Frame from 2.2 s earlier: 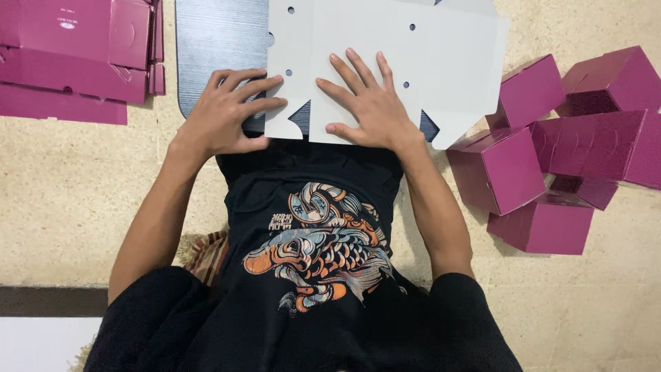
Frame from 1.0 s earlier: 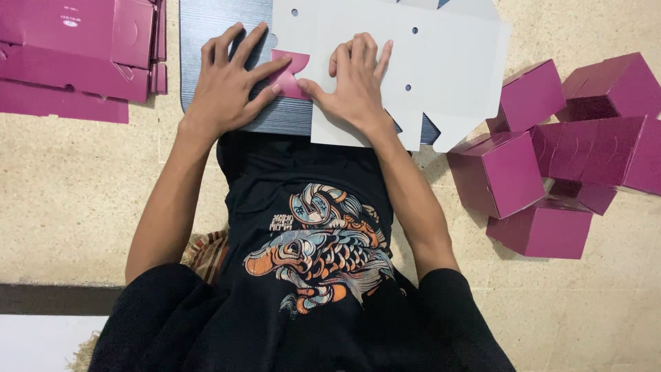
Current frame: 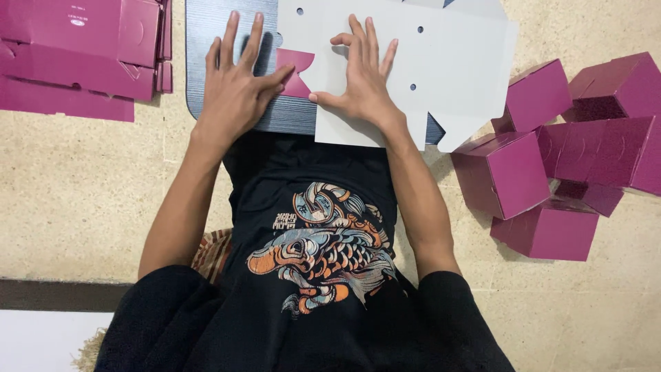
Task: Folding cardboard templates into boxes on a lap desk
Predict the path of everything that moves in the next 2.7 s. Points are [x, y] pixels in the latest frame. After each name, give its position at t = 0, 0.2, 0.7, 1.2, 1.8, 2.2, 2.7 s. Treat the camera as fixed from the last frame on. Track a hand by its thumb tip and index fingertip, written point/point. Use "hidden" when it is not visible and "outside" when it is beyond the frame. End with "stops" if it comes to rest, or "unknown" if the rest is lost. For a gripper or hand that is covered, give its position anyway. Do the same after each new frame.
left hand: [285, 88]/[294, 67] [301, 92]/[302, 61] [290, 91]/outside [288, 92]/[236, 3] [286, 91]/[244, 4] [285, 93]/[237, 3] [284, 94]/[245, 3]
right hand: [307, 98]/[333, 45] [307, 96]/[332, 46] [308, 98]/[335, 42] [294, 95]/[339, 23] [279, 97]/[315, 6] [288, 98]/[327, 12] [282, 94]/outside

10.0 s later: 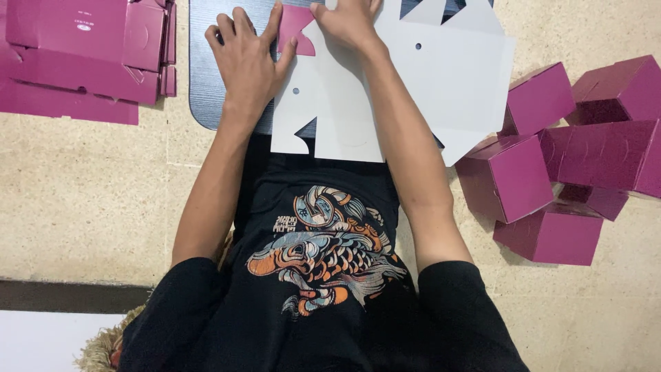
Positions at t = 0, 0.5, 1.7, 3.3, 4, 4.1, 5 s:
white and magenta cardboard box template: [390, 74] [391, 74] [389, 73] [376, 57] [378, 48] stops
left hand: [294, 35]/outside [288, 34]/[281, 5] [303, 37]/outside [305, 8]/outside [321, 148]/[351, 97] [325, 146]/[351, 97] [339, 81]/[333, 77]

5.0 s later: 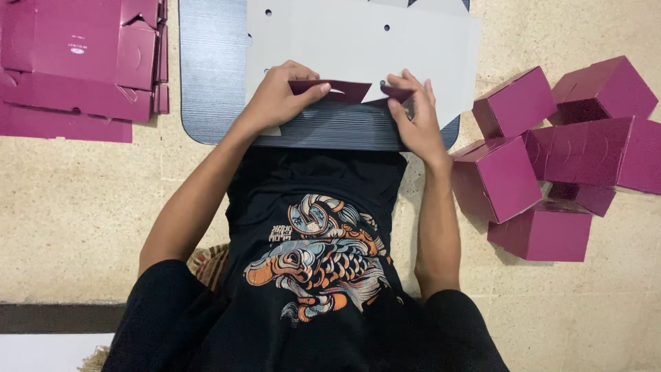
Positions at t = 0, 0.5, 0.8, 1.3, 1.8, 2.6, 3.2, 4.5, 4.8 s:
left hand: [328, 88]/[323, 85] [331, 82]/[324, 87] [321, 80]/[314, 57] [320, 78]/[320, 87] [317, 75]/[319, 89] [320, 76]/[320, 87] [322, 75]/[316, 94] [327, 82]/[327, 72] [326, 82]/[324, 64]
right hand: [390, 100]/[390, 82] [392, 97]/[395, 86] [396, 102]/[404, 78] [398, 99]/[398, 78] [393, 97]/[397, 80] [397, 101]/[387, 79] [390, 108]/[391, 76] [381, 94]/[375, 65] [382, 96]/[374, 63]

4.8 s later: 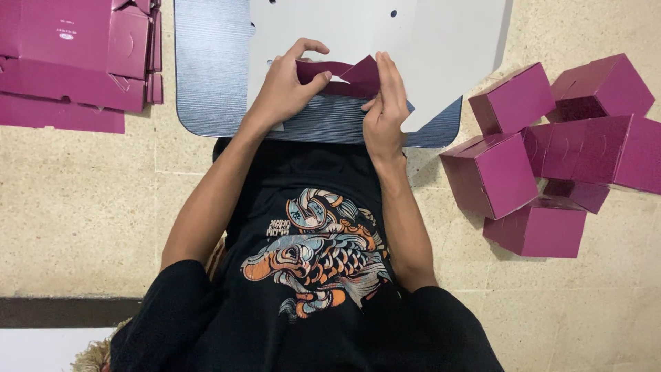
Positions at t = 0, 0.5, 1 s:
right hand: [385, 91]/[378, 56] [381, 98]/[361, 55] [374, 100]/[354, 55]

